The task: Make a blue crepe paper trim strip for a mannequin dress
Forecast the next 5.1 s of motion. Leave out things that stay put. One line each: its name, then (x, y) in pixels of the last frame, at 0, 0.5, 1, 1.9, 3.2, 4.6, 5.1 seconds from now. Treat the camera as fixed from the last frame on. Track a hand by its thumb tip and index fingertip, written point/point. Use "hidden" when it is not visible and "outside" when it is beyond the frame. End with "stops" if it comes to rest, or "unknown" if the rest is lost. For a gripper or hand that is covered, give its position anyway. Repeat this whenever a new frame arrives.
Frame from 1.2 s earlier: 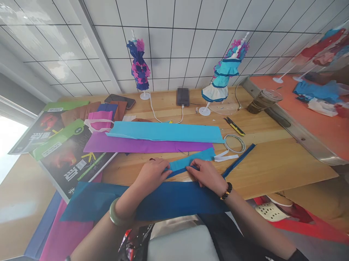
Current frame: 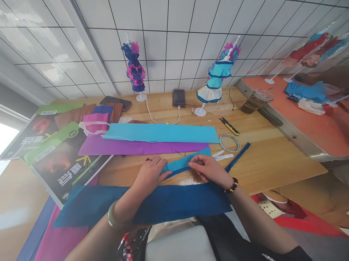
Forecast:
narrow dark blue crepe paper strip: (227, 170) (242, 172) (243, 169) (242, 172) (245, 173) (236, 160) (249, 164)
left hand: (170, 172)/(166, 166) (170, 172)/(166, 165) (169, 171)/(166, 166) (169, 171)/(166, 166) (199, 172)/(202, 169) (205, 176)/(205, 168) (206, 176)/(205, 168)
right hand: (189, 163)/(192, 166) (202, 166)/(204, 172) (205, 160)/(204, 162) (206, 158)/(204, 158) (210, 159)/(207, 153) (244, 150)/(244, 146) (222, 156)/(216, 155)

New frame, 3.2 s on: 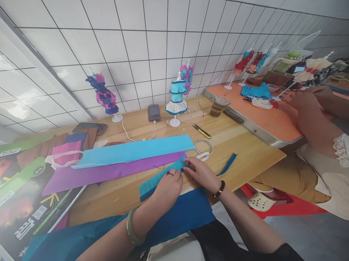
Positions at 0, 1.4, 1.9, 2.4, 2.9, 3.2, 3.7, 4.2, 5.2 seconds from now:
narrow dark blue crepe paper strip: (219, 175) (210, 164) (221, 165) (220, 165) (219, 165) (219, 165) (214, 165) (213, 164) (205, 163)
left hand: (178, 183)/(182, 179) (185, 187)/(184, 178) (185, 186)/(184, 178) (185, 187)/(184, 177) (186, 187)/(184, 178) (185, 187)/(184, 178) (184, 186)/(185, 177) (184, 186)/(184, 177) (151, 177)/(154, 174)
right hand: (186, 167)/(183, 162) (212, 153)/(212, 149) (197, 163)/(192, 163) (192, 165)/(188, 160) (193, 162)/(189, 158) (193, 162)/(189, 158) (195, 170)/(186, 164) (198, 174)/(187, 166) (184, 186)/(173, 181)

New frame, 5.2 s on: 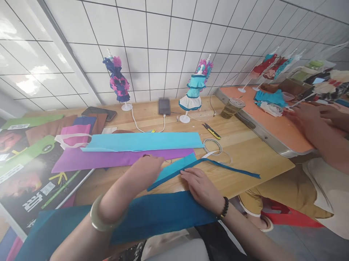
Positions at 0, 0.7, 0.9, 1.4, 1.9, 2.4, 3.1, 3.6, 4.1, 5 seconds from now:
narrow dark blue crepe paper strip: (217, 163) (217, 163) (217, 163) (217, 163) (217, 163) (217, 163) (217, 163) (207, 160) (208, 160) (210, 163)
thin white tape roll: (213, 146) (213, 146) (213, 146) (213, 146) (213, 146) (213, 146) (213, 146) (213, 146) (213, 146) (218, 151)
left hand: (161, 168)/(163, 166) (145, 160)/(147, 151) (145, 159)/(147, 151) (145, 159)/(145, 151) (146, 159)/(146, 151) (147, 160)/(148, 153) (150, 166)/(145, 172) (155, 177)/(150, 175) (155, 171)/(153, 174) (161, 177)/(156, 178)
right hand: (191, 181)/(181, 176) (165, 196)/(154, 193) (156, 201)/(147, 198) (173, 191)/(160, 187) (202, 173)/(192, 166) (182, 185)/(171, 180) (168, 193)/(160, 188) (206, 170)/(201, 164) (212, 161)/(208, 158) (213, 158)/(215, 160)

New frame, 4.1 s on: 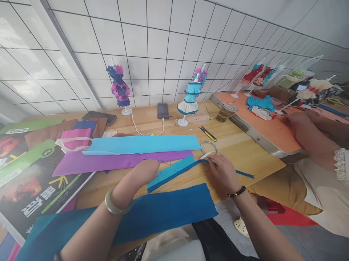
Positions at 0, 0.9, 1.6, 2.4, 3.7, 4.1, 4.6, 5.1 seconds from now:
short light blue crepe paper strip: (171, 170) (172, 170) (172, 170) (172, 172) hidden (174, 168) (179, 170) (182, 170)
narrow dark blue crepe paper strip: (206, 161) (208, 164) (212, 167) (207, 167) (205, 165) (209, 163) (215, 164) (220, 167)
thin white tape roll: (209, 149) (215, 153) (220, 154) stops
left hand: (155, 172)/(154, 175) (162, 178)/(157, 179) (162, 180)/(159, 180) (160, 184)/(161, 184) unknown
right hand: (209, 161)/(206, 159) (211, 159)/(212, 161) (216, 160)/(220, 163) (208, 163)/(207, 164) (209, 168)/(207, 161) (213, 164)/(211, 164) (215, 164)/(211, 162) (214, 140)/(213, 138)

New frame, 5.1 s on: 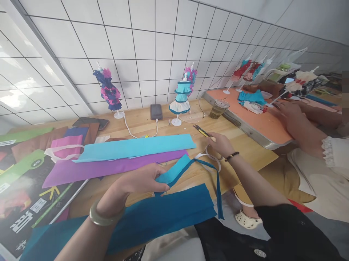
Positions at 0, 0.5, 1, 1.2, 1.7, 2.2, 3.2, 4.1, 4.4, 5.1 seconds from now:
short light blue crepe paper strip: (174, 171) (172, 171) (173, 167) (174, 166) (176, 160) (174, 157) (166, 164) (138, 155) (131, 145) (132, 145)
narrow dark blue crepe paper strip: (210, 165) (210, 165) (210, 165) (210, 165) (216, 165) (216, 164) (224, 187) (224, 187) (224, 187) (220, 183)
black and yellow thread snips: (203, 132) (206, 131) (204, 175) (205, 178) (203, 173) (202, 168) (201, 168) (214, 161) (227, 147) (213, 144)
left hand: (168, 189)/(161, 193) (165, 187)/(158, 190) (169, 182)/(161, 187) (170, 180)/(164, 187) (178, 170)/(170, 177) (173, 162)/(167, 169) (154, 176)/(150, 179) (135, 164)/(129, 171) (123, 146)/(118, 158) (128, 151)/(124, 162)
right hand: (208, 138)/(207, 136) (208, 131)/(206, 130) (206, 172)/(202, 182) (205, 174)/(203, 186) (202, 169)/(199, 177) (203, 165)/(199, 173) (201, 163)/(201, 172) (216, 159)/(208, 168) (220, 153)/(221, 153) (208, 150)/(208, 151)

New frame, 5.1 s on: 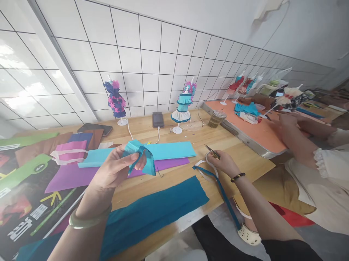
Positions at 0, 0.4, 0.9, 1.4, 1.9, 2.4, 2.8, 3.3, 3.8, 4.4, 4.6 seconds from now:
short light blue crepe paper strip: (141, 150) (145, 152) (148, 156) (148, 159) (151, 160) (153, 162) (145, 156) (152, 155) (153, 148) (174, 153) (184, 159)
narrow dark blue crepe paper strip: (221, 188) (222, 191) (225, 195) (222, 195) (224, 191) (222, 185) (217, 184) (231, 167) (215, 152) stops
black and yellow thread snips: (213, 152) (205, 152) (208, 152) (208, 151) (204, 158) (207, 164) (208, 169) (226, 158) (225, 143) (195, 156) (202, 150)
thin white tape roll: (212, 160) (211, 164) (208, 168) (207, 166) (203, 169) (201, 170) (206, 178) (226, 168) (217, 148) stops
left hand: (139, 155)/(134, 166) (144, 157)/(137, 167) (147, 159)/(141, 170) (148, 161)/(142, 172) (147, 160)/(142, 172) (150, 162)/(142, 175) (144, 160)/(139, 173) (154, 161)/(148, 169) (155, 159)/(148, 169) (180, 173)/(181, 166) (185, 189)/(190, 183)
right hand: (208, 157)/(209, 158) (205, 156)/(208, 160) (206, 156)/(209, 162) (203, 157)/(205, 158) (203, 163)/(204, 161) (208, 170)/(208, 167) (215, 172)/(217, 173) (230, 160)/(239, 167) (222, 145)/(223, 143) (187, 160)/(185, 163) (193, 150)/(200, 161)

